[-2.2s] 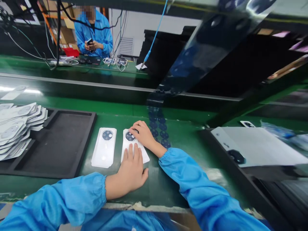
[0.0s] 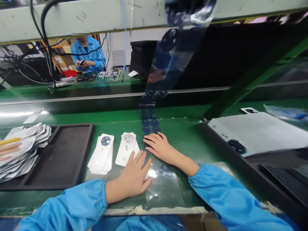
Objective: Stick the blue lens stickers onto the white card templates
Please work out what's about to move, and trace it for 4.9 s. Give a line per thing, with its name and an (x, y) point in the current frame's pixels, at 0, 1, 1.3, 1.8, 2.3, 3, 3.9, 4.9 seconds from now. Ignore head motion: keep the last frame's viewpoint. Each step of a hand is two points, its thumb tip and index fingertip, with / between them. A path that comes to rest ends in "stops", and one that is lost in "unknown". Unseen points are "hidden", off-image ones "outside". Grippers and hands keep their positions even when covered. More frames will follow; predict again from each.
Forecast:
round dark blue lens sticker: hidden (136, 149) (134, 152) (128, 136) stops
left hand: (152, 179)/(151, 160) (138, 154)/(137, 149) (134, 156)/(136, 153) (148, 171)/(141, 153) stops
right hand: (146, 147)/(142, 141) (147, 141)/(138, 146) (138, 153)/(134, 146) (128, 135)/(129, 128) (129, 136)/(132, 135) (129, 136)/(132, 135) (131, 137)/(131, 138) (128, 136)/(131, 136)

